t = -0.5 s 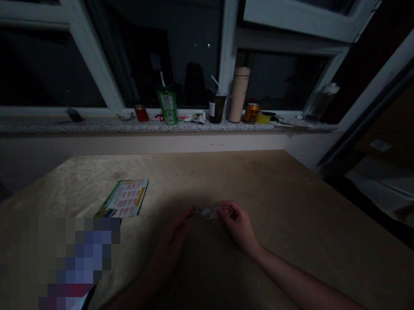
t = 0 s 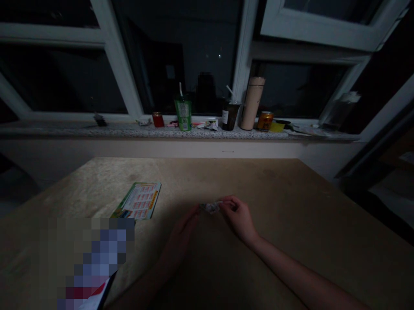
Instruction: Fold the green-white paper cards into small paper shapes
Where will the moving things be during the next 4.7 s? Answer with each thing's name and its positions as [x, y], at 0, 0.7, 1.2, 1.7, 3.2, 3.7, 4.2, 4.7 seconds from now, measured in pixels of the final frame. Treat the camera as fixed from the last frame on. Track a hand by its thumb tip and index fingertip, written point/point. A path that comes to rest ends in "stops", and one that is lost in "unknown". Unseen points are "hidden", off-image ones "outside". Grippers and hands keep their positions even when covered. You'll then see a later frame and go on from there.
green-white calendar card: [142, 200] [142, 200] [142, 200] [142, 200] [140, 199] [144, 199] [148, 204] [163, 217]
left hand: [195, 217]/[198, 208] [198, 217]/[200, 206] [201, 226]/[199, 210] [188, 231]/[192, 232] [129, 227]/[140, 214] [127, 219]/[139, 211] [133, 220]/[146, 214] [149, 242]/[165, 229]
right hand: [220, 203]/[220, 203] [218, 205]/[219, 204] [224, 201]/[222, 199] [207, 220]/[202, 214] [142, 227]/[140, 210] [144, 221]/[137, 215] [149, 222]/[147, 215] [170, 240]/[164, 233]

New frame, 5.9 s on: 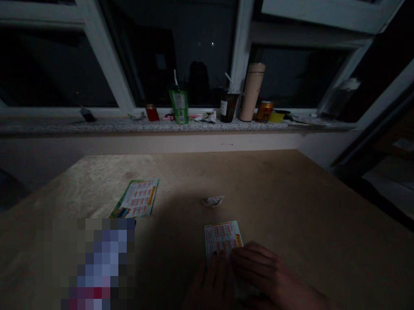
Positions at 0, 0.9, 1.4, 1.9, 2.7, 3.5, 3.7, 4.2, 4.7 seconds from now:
left hand: [222, 284]/[232, 265] [208, 279]/[226, 256] unknown
right hand: [243, 300]/[226, 270] [240, 265]/[238, 270] [232, 239]/[231, 238] [229, 228]/[228, 230] [229, 226]/[226, 224] [228, 225]/[224, 222] [231, 223]/[226, 218] [235, 268]/[222, 255] [242, 270]/[229, 252]

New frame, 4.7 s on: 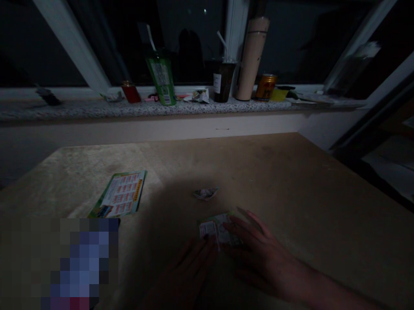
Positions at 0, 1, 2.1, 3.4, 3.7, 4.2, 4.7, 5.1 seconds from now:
green-white calendar card: [217, 232] [218, 233] [224, 249] [219, 252] [218, 250] [214, 244] [213, 239] [215, 238]
left hand: [204, 283]/[219, 252] outside/[223, 251] [216, 298]/[216, 248] [208, 288]/[220, 254] outside/[219, 256] outside/[215, 258] [203, 298]/[217, 256] [206, 297]/[221, 252]
right hand: [238, 268]/[224, 251] [246, 266]/[230, 252] outside/[218, 300] [233, 285]/[222, 269] [228, 276]/[228, 271] [219, 233]/[222, 232] [219, 225]/[220, 228] [219, 224]/[220, 228]

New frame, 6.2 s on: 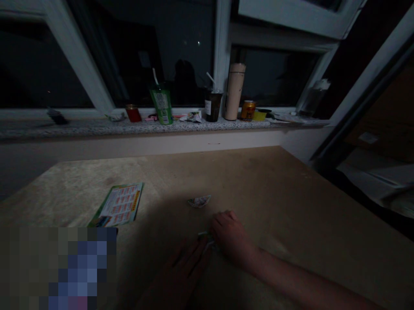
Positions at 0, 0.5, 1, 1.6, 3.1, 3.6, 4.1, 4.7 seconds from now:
left hand: [204, 300]/[215, 249] [200, 295]/[215, 249] [201, 289]/[218, 250] [207, 289]/[223, 250] [186, 282]/[204, 260] [184, 281]/[207, 258] [199, 309]/[207, 255] [197, 299]/[211, 253]
right hand: [214, 230]/[213, 232] [213, 227]/[213, 229] [219, 226]/[221, 228] [220, 224]/[221, 227] [232, 287]/[216, 249] [232, 285]/[218, 247] [233, 280]/[221, 251] [224, 273]/[211, 250]

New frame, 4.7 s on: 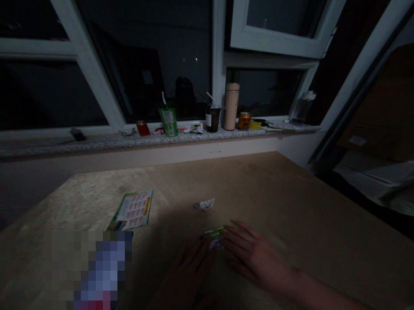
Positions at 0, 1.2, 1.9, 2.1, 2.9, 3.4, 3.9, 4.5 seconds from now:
green-white calendar card: [215, 238] [209, 236] [207, 239] [208, 242] [211, 236] [211, 238] [208, 234] [208, 234]
left hand: [207, 293]/[218, 250] [195, 283]/[206, 245] [196, 249]/[203, 231] [197, 251]/[207, 236] [201, 270]/[213, 238] [205, 295]/[214, 243] [214, 301]/[214, 242] [212, 302]/[217, 243]
right hand: [230, 265]/[218, 246] [209, 264]/[204, 251] [216, 247]/[204, 239] [220, 244]/[205, 231] [226, 248]/[211, 239] [225, 255]/[218, 242] [214, 236]/[221, 232] [212, 234]/[219, 231]

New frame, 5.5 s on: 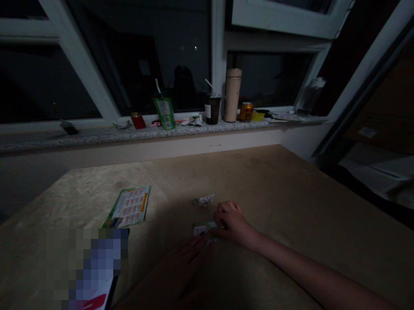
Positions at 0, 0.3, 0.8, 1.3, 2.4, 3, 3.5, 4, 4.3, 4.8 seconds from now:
left hand: [202, 290]/[213, 245] [201, 286]/[214, 246] [204, 309]/[214, 246] [203, 309]/[215, 247] [211, 307]/[217, 246] outside/[217, 246] [213, 309]/[217, 246] [214, 309]/[218, 246] [214, 306]/[217, 245] [211, 304]/[217, 247]
right hand: [211, 231]/[220, 228] [210, 232]/[218, 226] [211, 232]/[219, 227] [211, 232]/[218, 228] [219, 242]/[209, 225] [229, 272]/[212, 242] [228, 268]/[214, 241] [228, 259]/[215, 235] [230, 252]/[219, 233] [230, 247]/[222, 231]

